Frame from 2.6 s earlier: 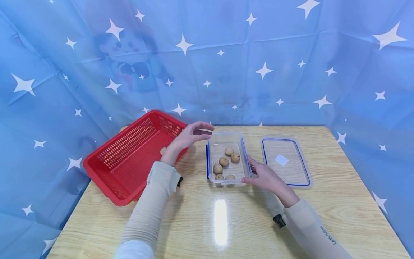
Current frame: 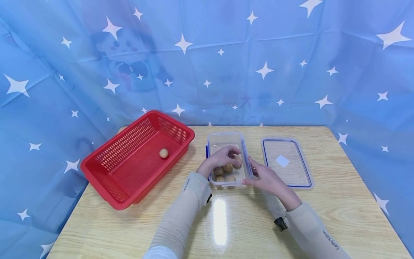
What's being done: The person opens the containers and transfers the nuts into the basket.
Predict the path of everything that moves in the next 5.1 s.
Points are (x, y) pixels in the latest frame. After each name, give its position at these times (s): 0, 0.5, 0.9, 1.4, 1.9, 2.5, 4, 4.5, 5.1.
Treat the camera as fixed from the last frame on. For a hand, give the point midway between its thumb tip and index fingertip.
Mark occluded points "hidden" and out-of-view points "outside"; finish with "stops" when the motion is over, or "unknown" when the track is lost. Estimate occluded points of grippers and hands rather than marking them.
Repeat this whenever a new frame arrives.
walnut: (237, 163) (238, 162) (238, 162) (239, 162) (239, 163) (239, 155) (225, 139) (218, 130) (200, 116)
left hand: (246, 157) (247, 161) (246, 162) (246, 162) (247, 161) (245, 154) (230, 137) (223, 129) (204, 115)

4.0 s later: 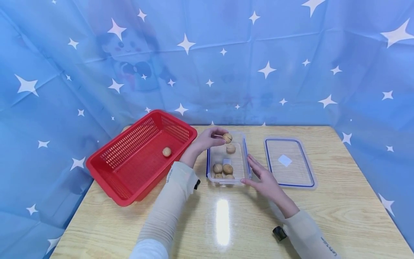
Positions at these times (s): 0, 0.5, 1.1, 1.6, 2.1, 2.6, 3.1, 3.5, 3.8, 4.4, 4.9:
walnut: (227, 138) (220, 129) (202, 115) (181, 113) (166, 119) (159, 129) (159, 146) (160, 150) (164, 162) stops
left hand: (232, 137) (225, 128) (206, 114) (184, 112) (169, 117) (164, 128) (164, 145) (165, 150) (164, 151) (162, 139) (164, 130)

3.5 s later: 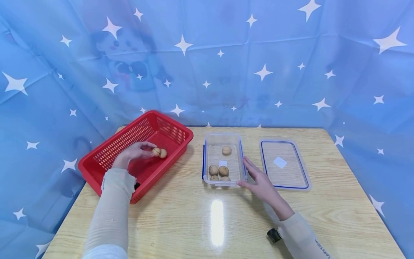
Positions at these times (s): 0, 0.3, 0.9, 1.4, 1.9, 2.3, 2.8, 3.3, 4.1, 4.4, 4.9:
walnut: (157, 152) (160, 164) stops
left hand: (161, 151) (160, 153) (158, 140) (159, 131) (164, 120) (169, 113) (179, 112) (191, 115) (210, 123) (215, 127) (225, 134)

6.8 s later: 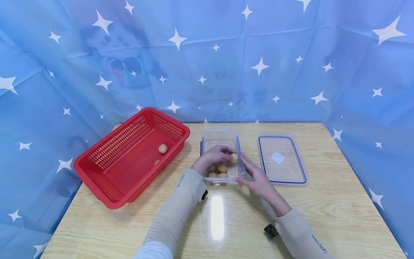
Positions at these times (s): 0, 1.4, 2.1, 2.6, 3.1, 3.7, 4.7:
walnut: (234, 158) (230, 140) (220, 128) (203, 119) (184, 117) (161, 120) (152, 140)
left hand: (240, 156) (236, 138) (225, 125) (208, 117) (188, 114) (165, 117) (154, 136)

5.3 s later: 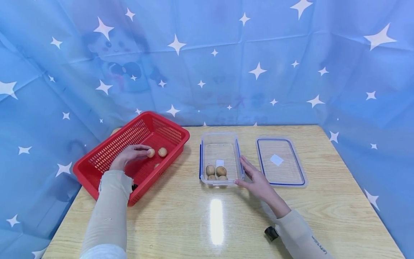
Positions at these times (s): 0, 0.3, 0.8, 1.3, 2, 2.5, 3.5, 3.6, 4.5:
left hand: (155, 151) (156, 152) (154, 150) (151, 140) (152, 124) (157, 115) (186, 118) (188, 119) (214, 140)

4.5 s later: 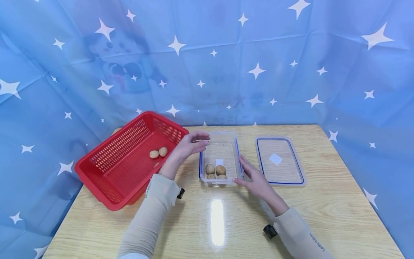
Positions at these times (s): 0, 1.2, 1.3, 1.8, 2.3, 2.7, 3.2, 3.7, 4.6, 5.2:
walnut: (221, 170) (232, 165) (232, 166) (232, 164) (233, 168) (233, 167) (233, 164) (232, 161) (222, 143) (211, 131)
left hand: (213, 139) (237, 167) (236, 168) (237, 165) (238, 168) (239, 166) (240, 164) (239, 161) (228, 143) (216, 131)

